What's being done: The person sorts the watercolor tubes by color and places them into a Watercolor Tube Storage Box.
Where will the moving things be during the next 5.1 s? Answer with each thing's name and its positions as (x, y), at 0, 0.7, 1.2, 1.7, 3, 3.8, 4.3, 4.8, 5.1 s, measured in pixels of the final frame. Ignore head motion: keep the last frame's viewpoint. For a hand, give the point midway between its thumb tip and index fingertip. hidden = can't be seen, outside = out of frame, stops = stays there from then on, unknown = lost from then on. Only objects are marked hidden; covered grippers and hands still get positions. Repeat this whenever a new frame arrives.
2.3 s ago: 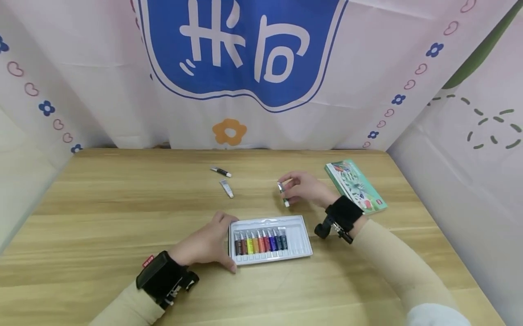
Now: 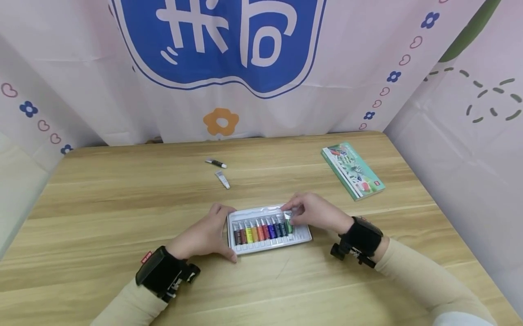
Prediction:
black paint tube: (217, 163) (217, 163) (217, 163) (217, 163) (217, 163) (216, 166) (246, 173) (278, 178) (293, 188)
right hand: (279, 218) (281, 230) (281, 229) (281, 226) (212, 163) (208, 165) (240, 173) (270, 176) (283, 188)

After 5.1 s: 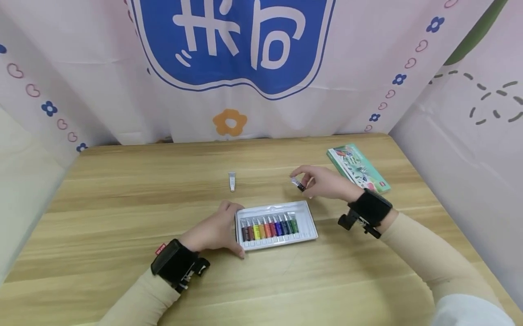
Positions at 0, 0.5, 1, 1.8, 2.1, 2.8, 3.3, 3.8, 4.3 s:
black paint tube: (300, 187) (299, 212) (298, 222) stops
right hand: (289, 187) (288, 210) (288, 219) (294, 226) (294, 225) (286, 227) (285, 224) (283, 224) (287, 227)

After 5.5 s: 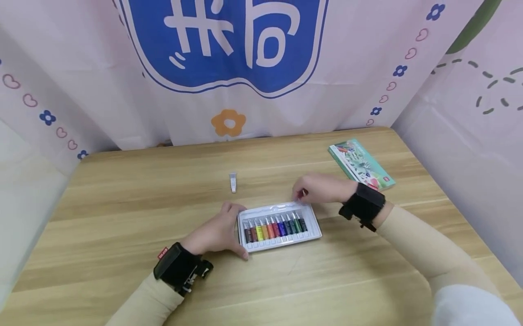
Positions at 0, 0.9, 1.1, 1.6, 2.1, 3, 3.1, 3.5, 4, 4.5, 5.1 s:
white paint tube: (233, 183) (233, 183) (234, 183) (239, 179) (274, 180) (307, 218) (308, 218) (309, 221) (310, 225) stops
right hand: (290, 202) (223, 175) (220, 177) (226, 178) (261, 178) (296, 215) (296, 216) (297, 219) (303, 227) stops

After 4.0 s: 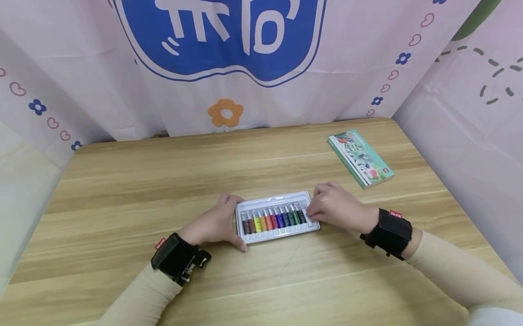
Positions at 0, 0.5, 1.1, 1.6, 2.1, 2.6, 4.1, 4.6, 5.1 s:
green paint tube: (296, 216) (296, 216) (296, 216) (296, 216) (293, 226) (289, 249) (284, 246) (288, 250) (288, 250)
black paint tube: (302, 216) (302, 216) (302, 216) (302, 216) (298, 229) (291, 255) (286, 251) (290, 257) (290, 257)
white paint tube: (308, 216) (307, 216) (308, 220) (308, 217) (304, 233) (293, 261) (288, 258) (292, 263) (292, 263)
white plastic paint tray: (277, 217) (277, 217) (277, 217) (277, 219) (278, 215) (289, 231) (285, 227) (289, 231) (289, 231)
left hand: (238, 223) (239, 223) (239, 223) (239, 223) (238, 202) (257, 203) (256, 213) stops
right hand: (301, 218) (301, 220) (300, 220) (283, 201) (288, 205) (294, 222) (292, 218) (297, 207) (360, 167)

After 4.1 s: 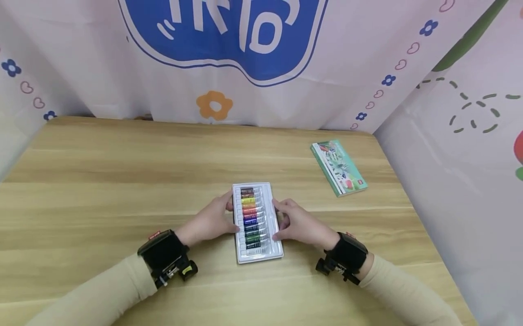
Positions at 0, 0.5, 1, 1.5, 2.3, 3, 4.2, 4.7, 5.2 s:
green paint tube: (253, 240) (256, 244) (256, 244) (256, 244) (256, 244) (256, 244) (279, 246) (285, 246) (288, 240)
black paint tube: (254, 245) (256, 250) (256, 250) (256, 250) (256, 250) (256, 250) (281, 252) (288, 252) (290, 245)
white paint tube: (255, 252) (257, 256) (257, 256) (257, 256) (257, 256) (257, 256) (282, 258) (290, 259) (292, 252)
white plastic paint tray: (257, 222) (259, 225) (259, 225) (259, 225) (259, 225) (259, 225) (281, 229) (283, 229) (284, 224)
green illustrated paint box sleeve: (338, 168) (338, 168) (337, 166) (318, 163) (260, 153) (250, 152) (248, 154) (240, 165) (236, 167)
left hand: (231, 208) (232, 211) (231, 212) (231, 213) (239, 221) (226, 208) (246, 174) (236, 189) (229, 179)
right hand: (266, 217) (272, 206) (337, 175) (319, 176) (261, 166) (255, 164) (282, 206) (282, 205) (281, 201)

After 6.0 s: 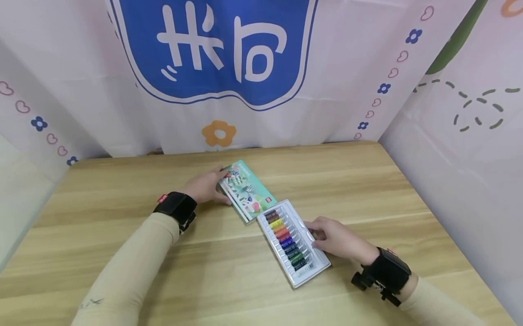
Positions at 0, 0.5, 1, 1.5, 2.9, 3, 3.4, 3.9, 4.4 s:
green paint tube: (297, 259) (290, 265) (289, 264) (289, 262) (279, 223) (279, 223) (277, 223) (269, 214) (259, 206)
black paint tube: (300, 264) (292, 270) (291, 269) (292, 267) (283, 228) (282, 228) (280, 226) (272, 218) (261, 209)
white paint tube: (303, 271) (295, 277) (294, 276) (295, 273) (287, 232) (286, 232) (284, 231) (276, 221) (265, 212)
white plastic paint tray: (293, 243) (285, 248) (284, 247) (283, 246) (270, 212) (270, 212) (268, 210) (261, 203) (253, 199)
left hand: (223, 186) (221, 187) (221, 186) (221, 186) (218, 177) stops
right hand: (300, 233) (292, 235) (291, 236) (290, 235) (292, 218) (291, 218) (289, 216) (280, 210) (271, 202)

